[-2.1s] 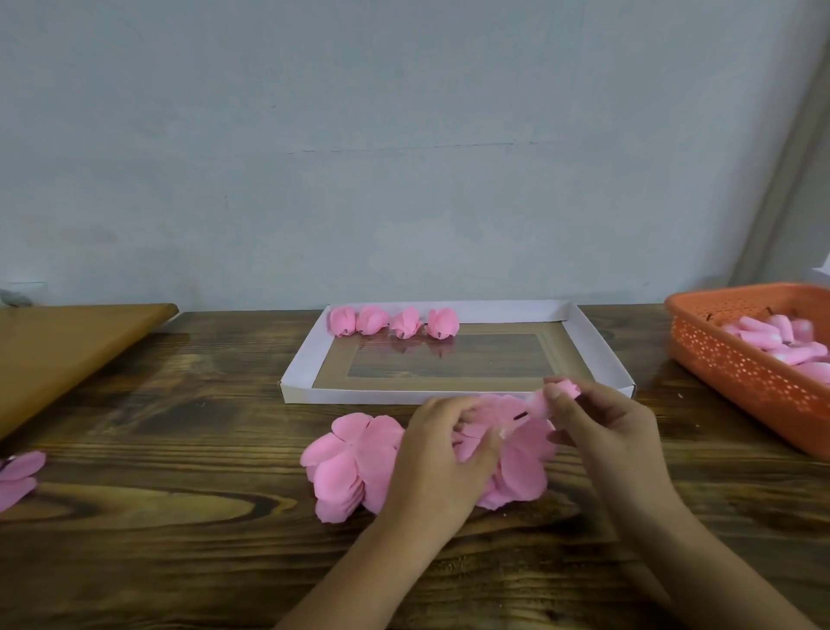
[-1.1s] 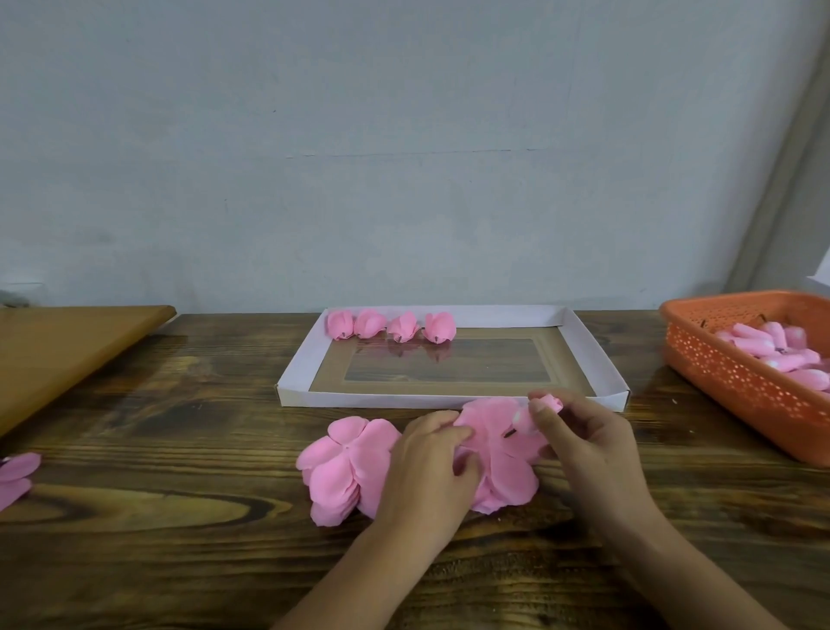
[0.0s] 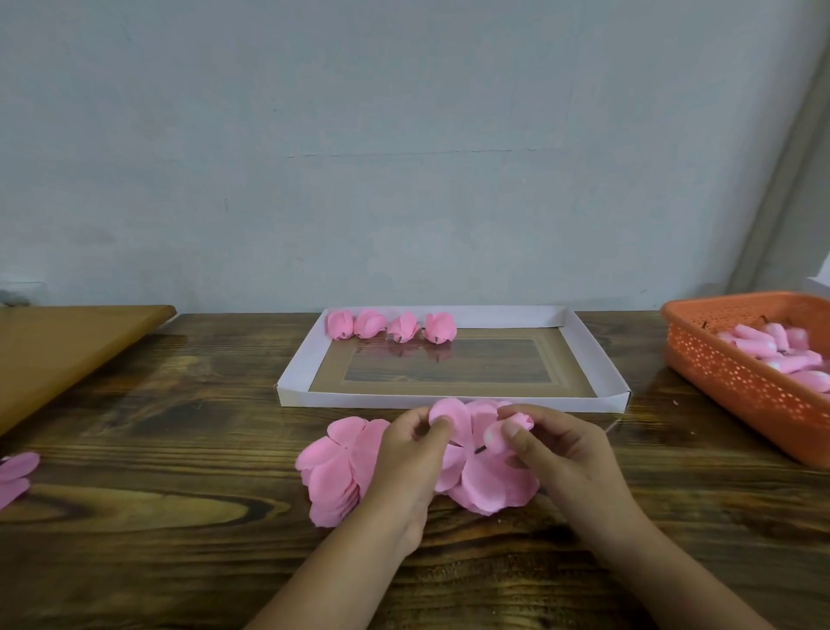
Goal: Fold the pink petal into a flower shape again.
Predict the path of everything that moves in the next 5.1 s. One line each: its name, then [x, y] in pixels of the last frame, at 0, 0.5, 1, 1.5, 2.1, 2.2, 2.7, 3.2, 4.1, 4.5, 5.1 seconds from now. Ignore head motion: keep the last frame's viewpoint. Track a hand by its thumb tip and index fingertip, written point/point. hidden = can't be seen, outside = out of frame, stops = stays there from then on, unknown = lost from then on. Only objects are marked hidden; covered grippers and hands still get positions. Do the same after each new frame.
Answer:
pink foam bud on a short stem: [507, 433] [501, 436] [506, 425] [507, 421] [523, 412] [531, 407] [506, 426] [513, 418] [519, 414] [516, 414] [533, 403]
pink five-lobed petal sheet: [476, 452] [479, 456] [493, 449] [502, 461] [506, 444] [507, 437] [493, 450] [506, 447] [514, 445] [511, 446] [511, 430]
left hand: [445, 421]/[456, 410] [457, 424]/[465, 411] [484, 441]/[496, 414] [503, 436]/[512, 418] [492, 454]/[502, 422] [483, 450]/[499, 423] [467, 416]/[480, 415] [483, 413]/[505, 420] [493, 420]/[505, 404] [506, 431]/[502, 413] [472, 425]/[486, 418]
right hand: [508, 426]/[491, 418] [499, 437]/[485, 423] [496, 442]/[500, 413] [501, 435]/[514, 389] [515, 422]/[516, 406] [530, 416]/[526, 400] [496, 439]/[500, 425] [505, 432]/[501, 414] [508, 421]/[502, 410] [505, 424]/[493, 408] [520, 413]/[514, 394]

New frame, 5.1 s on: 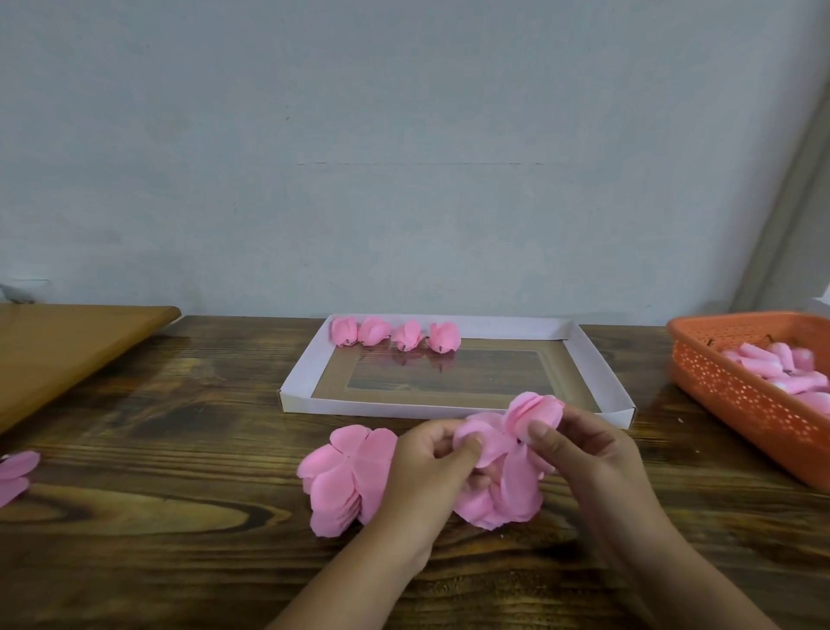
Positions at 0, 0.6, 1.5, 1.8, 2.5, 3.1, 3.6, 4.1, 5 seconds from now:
pink foam bud on a short stem: [539, 417] [518, 432] [517, 433] [517, 431] [518, 434] [527, 427] [523, 432] [517, 438] [510, 436]
pink five-lobed petal sheet: [516, 444] [502, 460] [510, 466] [515, 463] [514, 465] [513, 453] [519, 462] [514, 464] [506, 453]
left hand: [477, 438]/[491, 431] [473, 422]/[485, 425] [488, 421]/[506, 413] [498, 437]/[506, 426] [496, 431]/[504, 424] [482, 447]/[497, 417] [526, 449]/[525, 412] [509, 433]/[504, 442] [507, 432]/[500, 418]
right hand: [526, 427]/[520, 407] [515, 445]/[499, 420] [510, 447]/[495, 417] [509, 444]/[494, 415] [507, 446]/[493, 422] [518, 442]/[505, 419] [505, 448]/[495, 423] [501, 456]/[485, 429] [509, 449]/[486, 437]

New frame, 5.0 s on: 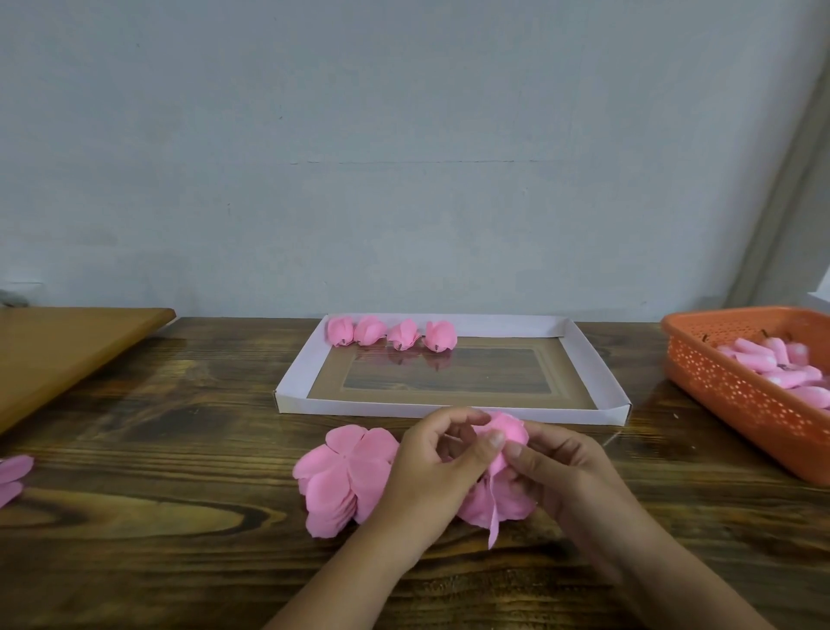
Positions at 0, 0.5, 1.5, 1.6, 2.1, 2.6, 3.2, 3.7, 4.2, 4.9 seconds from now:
pink foam bud on a short stem: [504, 434] [501, 433] [450, 405] [453, 407] [477, 420] [502, 438] [495, 427] [501, 432] [509, 425] [530, 422]
pink five-lobed petal sheet: [501, 451] [501, 452] [467, 431] [467, 433] [493, 434] [505, 442] [496, 435] [498, 438] [505, 431] [525, 426]
left hand: [502, 430]/[494, 416] [504, 442]/[506, 423] [451, 404]/[470, 423] [456, 408]/[473, 430] [474, 418]/[489, 421] [503, 445]/[516, 430] [505, 437]/[498, 406] [509, 460]/[479, 431] [514, 444]/[501, 417] [495, 451]/[494, 410]
right hand: [504, 447]/[481, 436] [511, 450]/[499, 422] [468, 532]/[474, 425] [466, 517]/[467, 429] [512, 439]/[508, 425] [517, 442]/[509, 432] [508, 442]/[502, 431] [486, 470]/[498, 425] [493, 457]/[496, 418] [517, 441]/[512, 413]

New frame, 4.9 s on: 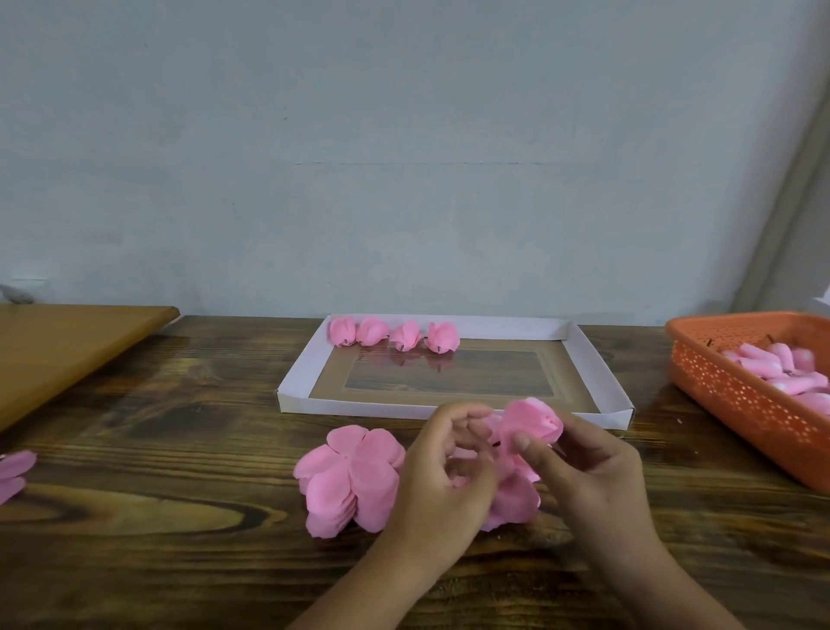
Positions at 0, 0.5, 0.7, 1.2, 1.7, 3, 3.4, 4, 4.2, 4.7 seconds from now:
pink foam bud on a short stem: [533, 425] [531, 424] [518, 438] [508, 441] [508, 441] [520, 431] [518, 438] [521, 428] stops
pink five-lobed petal sheet: [528, 429] [504, 429] [495, 432] [498, 436] [500, 439] [517, 434] [511, 435] [518, 430] stops
left hand: [497, 453]/[497, 412] [482, 428]/[470, 408] [474, 418]/[467, 406] [479, 414]/[490, 406] [480, 412]/[498, 411] [490, 435]/[502, 417] [490, 436]/[509, 417] [494, 436]/[503, 440] [490, 434]/[496, 437] [490, 434]/[503, 435]
right hand: [520, 444]/[514, 416] [526, 449]/[513, 422] [504, 466]/[496, 430] [494, 467]/[488, 422] [495, 468]/[493, 413] [501, 456]/[507, 425] [498, 464]/[503, 426] [501, 456]/[509, 423] stops

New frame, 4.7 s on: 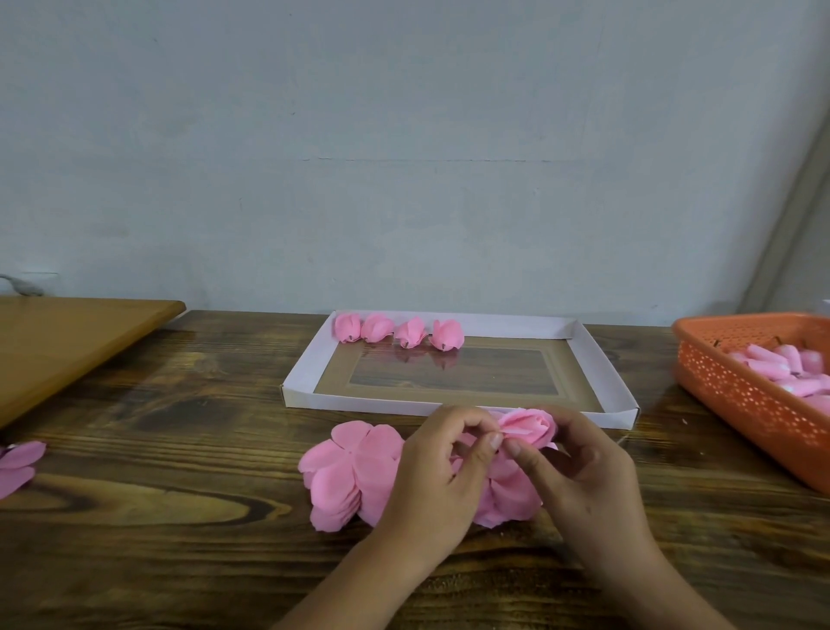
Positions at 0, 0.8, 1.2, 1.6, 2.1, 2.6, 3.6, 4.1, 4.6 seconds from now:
pink foam bud on a short stem: [525, 427] [517, 435] [514, 442] [516, 443] [515, 448] [513, 436] [515, 435] [478, 456] [473, 460]
pink five-lobed petal sheet: [523, 429] [514, 438] [512, 444] [514, 445] [512, 450] [510, 436] [513, 435] [478, 456] [473, 460]
left hand: [495, 431]/[508, 432] [490, 424]/[512, 420] [495, 428]/[508, 410] [503, 429]/[507, 420] [500, 432]/[503, 429] [517, 435]/[512, 415] [514, 424]/[511, 409] [552, 456]/[541, 436] [509, 463]/[525, 464]
right hand: [508, 449]/[515, 424] [499, 458]/[502, 422] [494, 467]/[491, 430] [499, 468]/[495, 431] [493, 472]/[494, 429] [511, 456]/[504, 427] [510, 450]/[512, 413] [499, 489]/[455, 454] [501, 461]/[494, 440]

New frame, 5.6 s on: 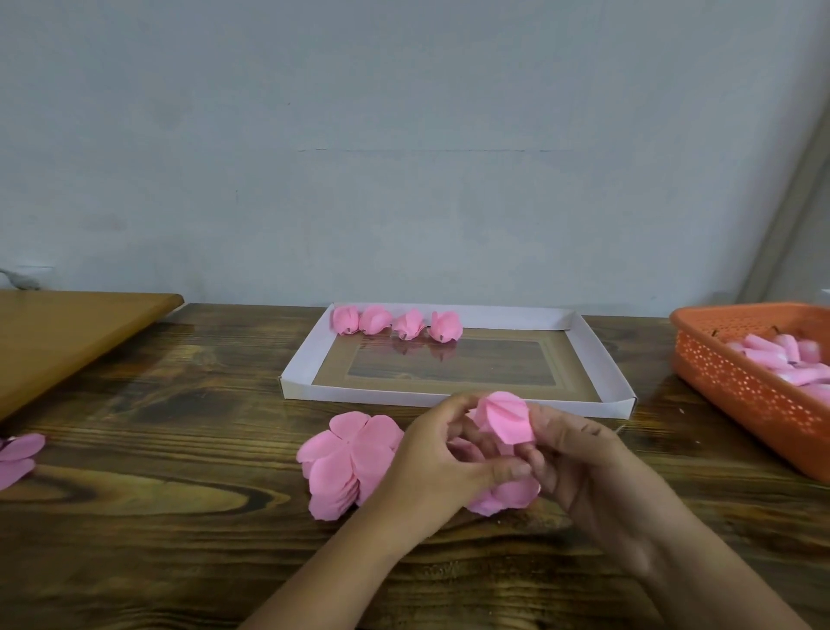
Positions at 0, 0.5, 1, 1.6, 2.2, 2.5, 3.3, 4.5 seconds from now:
pink foam bud on a short stem: [504, 417] [466, 438] [450, 438] [458, 458] [461, 450] [456, 457] [474, 460] [487, 524]
pink five-lobed petal sheet: [504, 417] [466, 438] [450, 438] [458, 458] [461, 450] [456, 457] [474, 460] [487, 522]
left hand: [537, 462]/[507, 396] [542, 448]/[531, 420] [471, 384]/[506, 419] [476, 382]/[459, 451] [486, 388]/[502, 434] [473, 391]/[459, 458] [495, 393]/[480, 471] [531, 423]/[505, 518]
right hand: [534, 424]/[497, 416] [504, 464]/[459, 438] [467, 481]/[458, 459] [471, 477]/[478, 511] [473, 464]/[472, 510] [464, 476]/[475, 503] [456, 485]/[462, 459] [476, 521]/[475, 520]

